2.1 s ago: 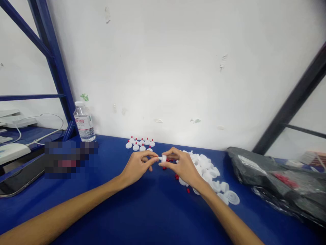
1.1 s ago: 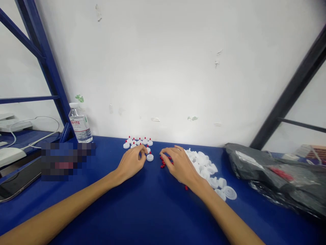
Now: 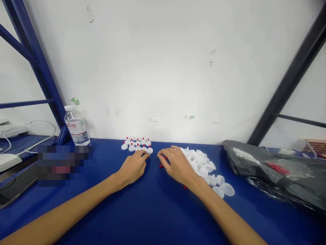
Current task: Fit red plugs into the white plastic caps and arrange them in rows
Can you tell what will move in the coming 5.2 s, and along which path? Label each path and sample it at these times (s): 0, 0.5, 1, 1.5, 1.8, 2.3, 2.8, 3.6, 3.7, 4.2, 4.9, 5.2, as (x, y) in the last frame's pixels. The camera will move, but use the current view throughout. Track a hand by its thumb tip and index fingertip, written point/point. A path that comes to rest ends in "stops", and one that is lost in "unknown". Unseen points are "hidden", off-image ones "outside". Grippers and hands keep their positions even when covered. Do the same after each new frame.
white plastic nozzle cap: hidden hidden hidden hidden hidden hidden hidden (177, 164) (177, 164) (178, 164) (162, 164) (158, 166)
small red plug: hidden hidden hidden hidden hidden hidden hidden (160, 167) (159, 167) (156, 164) (156, 158) (156, 159)
left hand: (143, 161)/(151, 156) (145, 158)/(148, 152) (149, 160)/(155, 156) (151, 161)/(154, 159) (139, 156)/(137, 153) (152, 165)/(156, 162) (157, 169)/(161, 164) (157, 166)/(162, 166) (157, 166)/(161, 167) (157, 164)/(158, 165) (156, 156)/(157, 158) (156, 156)/(158, 159)
right hand: (161, 156)/(158, 158) (160, 156)/(158, 160) (161, 156)/(158, 160) (160, 157)/(158, 161) (161, 157)/(159, 162) (176, 149)/(176, 153) (175, 156)/(174, 149) (174, 164)/(176, 161) (175, 165)/(176, 161) (175, 163)/(174, 162) (161, 158)/(160, 161) (157, 162)/(156, 164)

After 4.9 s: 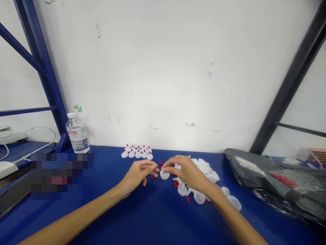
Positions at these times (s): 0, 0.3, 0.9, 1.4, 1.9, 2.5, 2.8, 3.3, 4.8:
white plastic nozzle cap: (165, 174) (160, 177) (159, 172) (158, 169) (124, 162) (122, 160) (122, 160) hidden (122, 159)
white plastic nozzle cap: hidden hidden hidden hidden hidden hidden hidden (179, 178) (162, 170)
small red plug: (157, 167) (157, 169) (155, 165) hidden hidden hidden hidden hidden (122, 155)
small red plug: hidden hidden hidden hidden (148, 174) (148, 174) (148, 174) (148, 174) (156, 168)
left hand: (158, 165)/(159, 167) (158, 166)/(160, 169) (154, 164)/(157, 164) (154, 162)/(157, 163) (127, 157)/(128, 158) (119, 157)/(122, 159) (120, 157)/(123, 156) (126, 152)/(124, 152) (156, 167)/(156, 167)
right hand: (163, 168)/(162, 171) (159, 173)/(158, 175) (160, 172)/(160, 167) (159, 172)/(161, 165) (165, 162)/(163, 162) (171, 161)/(167, 161) (174, 168)/(176, 169) (177, 175)/(181, 178) (161, 174)/(159, 165)

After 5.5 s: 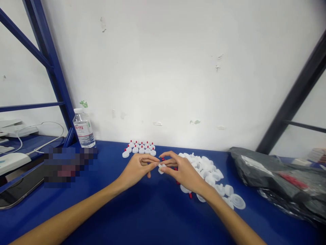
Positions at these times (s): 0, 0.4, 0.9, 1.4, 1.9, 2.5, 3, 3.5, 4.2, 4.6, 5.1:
white plastic nozzle cap: (161, 169) (137, 159) (134, 155) stops
white plastic nozzle cap: hidden hidden hidden hidden (183, 164) (184, 164) (178, 169) (174, 172) (170, 175) (166, 167) (145, 160)
small red plug: (159, 163) (150, 159) (141, 154) (134, 150) stops
small red plug: hidden hidden hidden hidden hidden (167, 173) (157, 175) (166, 168) (167, 169) (163, 161) hidden
left hand: (159, 163)/(160, 164) (135, 155)/(138, 156) (132, 150)/(134, 150) (149, 160)/(152, 160) (159, 172)/(166, 163) (163, 175)/(165, 174) (157, 170)/(163, 170) (165, 169)/(165, 168) (166, 169)/(167, 169) (163, 162)/(164, 158) (145, 156)/(148, 156)
right hand: (162, 168)/(160, 159) (167, 160)/(163, 154) (175, 156)/(171, 157) (182, 182)/(187, 182) (179, 154)/(183, 160) (177, 152)/(177, 162) (170, 157)/(177, 167) (167, 159)/(172, 167) (165, 158)/(168, 168) (170, 152)/(166, 162) (183, 143)/(175, 153)

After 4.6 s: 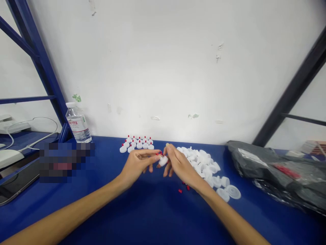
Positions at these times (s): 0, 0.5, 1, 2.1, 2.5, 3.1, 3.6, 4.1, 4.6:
white plastic nozzle cap: (163, 161) (142, 154) (140, 151) stops
white plastic nozzle cap: hidden hidden hidden (177, 154) (167, 159) (166, 158) (165, 158) (162, 159) (161, 157)
small red plug: (159, 155) hidden hidden (139, 145) stops
small red plug: hidden (144, 165) (144, 165) (151, 161) (153, 160) (158, 161) (159, 161) (157, 159) (157, 155)
left hand: (160, 156)/(161, 153) (143, 151)/(145, 151) (139, 147)/(140, 146) (149, 165)/(145, 168) (155, 159)/(155, 162) (160, 163)/(159, 162) (161, 163)/(161, 160) (157, 159)/(157, 158) (157, 155)/(158, 153)
right hand: (167, 146)/(163, 156) (181, 137)/(173, 147) (179, 137)/(172, 148) (175, 155)/(180, 155) (168, 164)/(165, 154) (165, 156)/(162, 152) (164, 157)/(161, 154) (161, 158)/(160, 156) (164, 155)/(157, 156)

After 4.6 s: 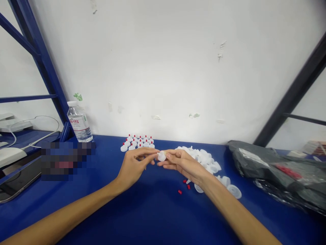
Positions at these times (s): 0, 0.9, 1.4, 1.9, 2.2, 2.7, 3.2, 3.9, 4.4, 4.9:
white plastic nozzle cap: (161, 156) (148, 151) (147, 150) stops
white plastic nozzle cap: hidden hidden (179, 151) (177, 153) (173, 155) (167, 154) (165, 157) (156, 158) (155, 155) (153, 150)
small red plug: (158, 154) hidden hidden (146, 145) stops
small red plug: hidden hidden hidden (162, 160) (158, 159) (158, 154) (159, 156) (157, 152) hidden hidden
left hand: (157, 155)/(159, 152) (147, 148)/(149, 147) (158, 155)/(160, 153) (162, 163)/(164, 161) (159, 161)/(160, 160) (158, 152)/(159, 152) (159, 155)/(160, 155) (157, 154)/(158, 152) (155, 152)/(158, 151) (153, 147)/(154, 147)
right hand: (165, 154)/(158, 155) (175, 140)/(170, 144) (179, 156)/(179, 153) (177, 153)/(177, 153) (173, 155)/(174, 156) (165, 159)/(165, 151) (162, 163)/(163, 155) (171, 141)/(168, 142) (178, 139)/(174, 140) (182, 141)/(179, 142)

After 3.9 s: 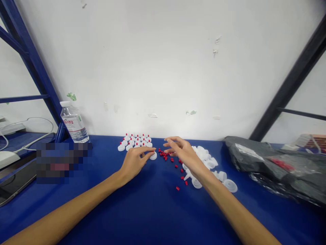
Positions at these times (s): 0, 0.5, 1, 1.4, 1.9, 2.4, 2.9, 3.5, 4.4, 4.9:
white plastic nozzle cap: (153, 156) (153, 153) (151, 148) stops
white plastic nozzle cap: hidden hidden (176, 148) (176, 148) (175, 149) (168, 151) (163, 154) (162, 158) (163, 156) (125, 153)
small red plug: (154, 150) hidden hidden hidden hidden (150, 143) stops
small red plug: hidden hidden hidden hidden (162, 154) (156, 157) (155, 155) (157, 159) (159, 154) (134, 151)
left hand: (154, 152)/(156, 150) (152, 150)/(156, 149) (150, 146)/(152, 146) (150, 146)/(152, 142) (161, 155)/(163, 154) (156, 159)/(158, 158) (155, 158)/(158, 155) (155, 160)/(158, 157) (158, 156)/(159, 156) (124, 150)/(124, 151)
right hand: (167, 139)/(165, 140) (174, 137)/(171, 138) (179, 139)/(176, 139) (176, 149)/(171, 146) (173, 151)/(172, 146) (166, 154)/(166, 149) (163, 158)/(161, 152) (161, 161)/(158, 154) (163, 156)/(160, 153) (169, 143)/(166, 145)

